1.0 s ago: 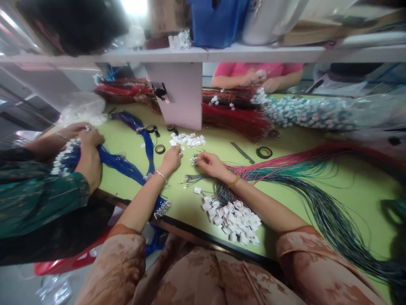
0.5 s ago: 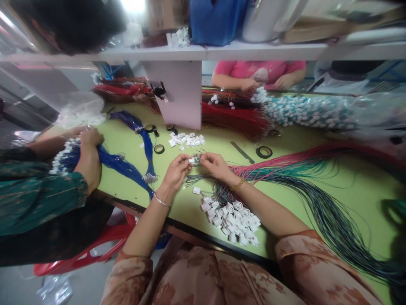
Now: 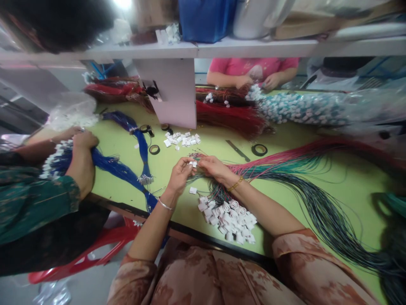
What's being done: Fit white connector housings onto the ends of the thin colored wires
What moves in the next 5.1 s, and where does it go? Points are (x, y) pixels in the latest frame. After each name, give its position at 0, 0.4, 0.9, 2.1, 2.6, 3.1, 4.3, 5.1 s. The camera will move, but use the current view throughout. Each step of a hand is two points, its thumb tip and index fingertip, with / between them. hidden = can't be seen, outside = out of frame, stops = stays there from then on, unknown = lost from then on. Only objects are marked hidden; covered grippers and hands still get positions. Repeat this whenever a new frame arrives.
white connector housing: (193, 164) (191, 167) (185, 166) (193, 166) (191, 165) (193, 166) (196, 168) hidden
left hand: (195, 165)/(193, 162) (194, 167)/(192, 164) (185, 165)/(184, 164) (193, 163)/(192, 162) (193, 163)/(191, 164) (193, 163)/(191, 163) (196, 163)/(195, 165) (181, 150)/(180, 145)
right hand: (197, 164)/(202, 168) (195, 167)/(199, 172) (203, 161)/(203, 163) (197, 164)/(201, 168) (200, 153)/(200, 158) (201, 149)/(201, 152) (199, 167)/(203, 170) (195, 174)/(195, 175)

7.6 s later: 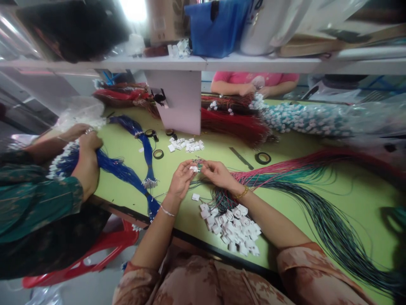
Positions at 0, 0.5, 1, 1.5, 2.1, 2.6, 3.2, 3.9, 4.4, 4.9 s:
left hand: (196, 170)/(192, 164) (197, 172)/(195, 168) (190, 171)/(191, 171) (192, 169)/(190, 168) (194, 169)/(193, 170) (198, 171)/(196, 172) stops
right hand: (201, 170)/(204, 174) (199, 172)/(201, 176) (207, 169)/(207, 171) (201, 165)/(201, 166) (202, 174)/(202, 174) (201, 176)/(203, 179) (209, 157)/(210, 160) (210, 153)/(211, 156) (204, 172)/(205, 174) (205, 173)/(207, 174)

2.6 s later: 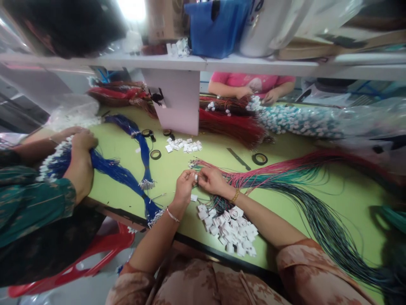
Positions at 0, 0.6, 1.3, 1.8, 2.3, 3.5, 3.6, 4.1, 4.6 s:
left hand: (196, 171)/(194, 173) (195, 171)/(194, 173) (195, 171)/(194, 172) (195, 170)/(194, 171) (195, 170)/(194, 170) (198, 171)/(198, 171) (198, 171)/(198, 171) (244, 226)/(247, 213) (171, 151)/(174, 153)
right hand: (199, 177)/(201, 180) (207, 158)/(208, 161) (208, 154)/(208, 157) (202, 173)/(203, 175) (204, 174)/(205, 175) (200, 175)/(203, 177) (200, 176)/(203, 178) (197, 184)/(197, 183) (194, 181)/(195, 183)

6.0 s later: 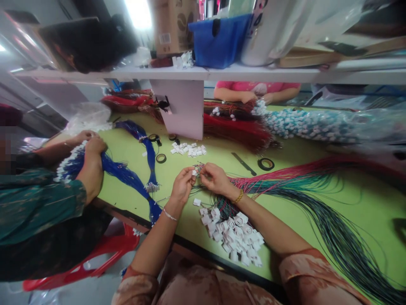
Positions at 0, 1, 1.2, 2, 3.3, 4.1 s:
white connector housing: (193, 172) (192, 176) (193, 174) (197, 177) (195, 176) (200, 179)
right hand: (202, 176)/(203, 178) (210, 167)/(210, 170) (203, 166)/(203, 169) (201, 177)/(204, 180) (202, 170)/(203, 173) (203, 178)/(207, 181)

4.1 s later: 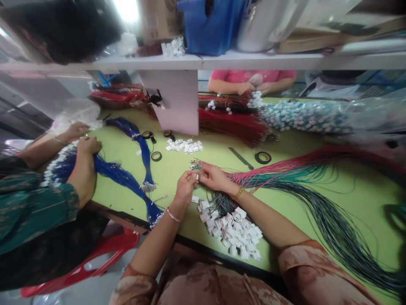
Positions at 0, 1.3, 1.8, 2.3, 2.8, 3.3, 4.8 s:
white connector housing: hidden hidden (181, 160) (187, 169) (193, 173) (188, 178) (197, 173)
left hand: (199, 173)/(196, 174) (171, 152)/(171, 153) (182, 158)/(181, 157) (187, 169)/(187, 168) (193, 171)/(193, 168) (190, 177)/(192, 175) (198, 171)/(197, 169)
right hand: (200, 176)/(204, 178) (198, 176)/(198, 178) (195, 172)/(196, 174) (198, 173)/(198, 174) (197, 174)/(198, 176) (202, 169)/(201, 172) (201, 173)/(203, 176)

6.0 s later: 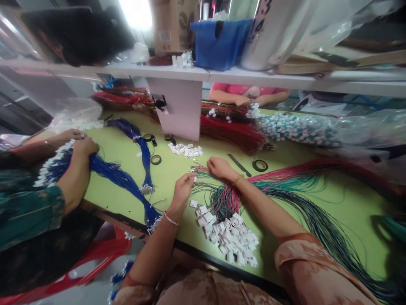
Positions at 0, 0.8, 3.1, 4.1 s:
right hand: (209, 164)/(211, 167) (202, 173)/(204, 178) (196, 174)/(196, 175) (197, 176)/(200, 180)

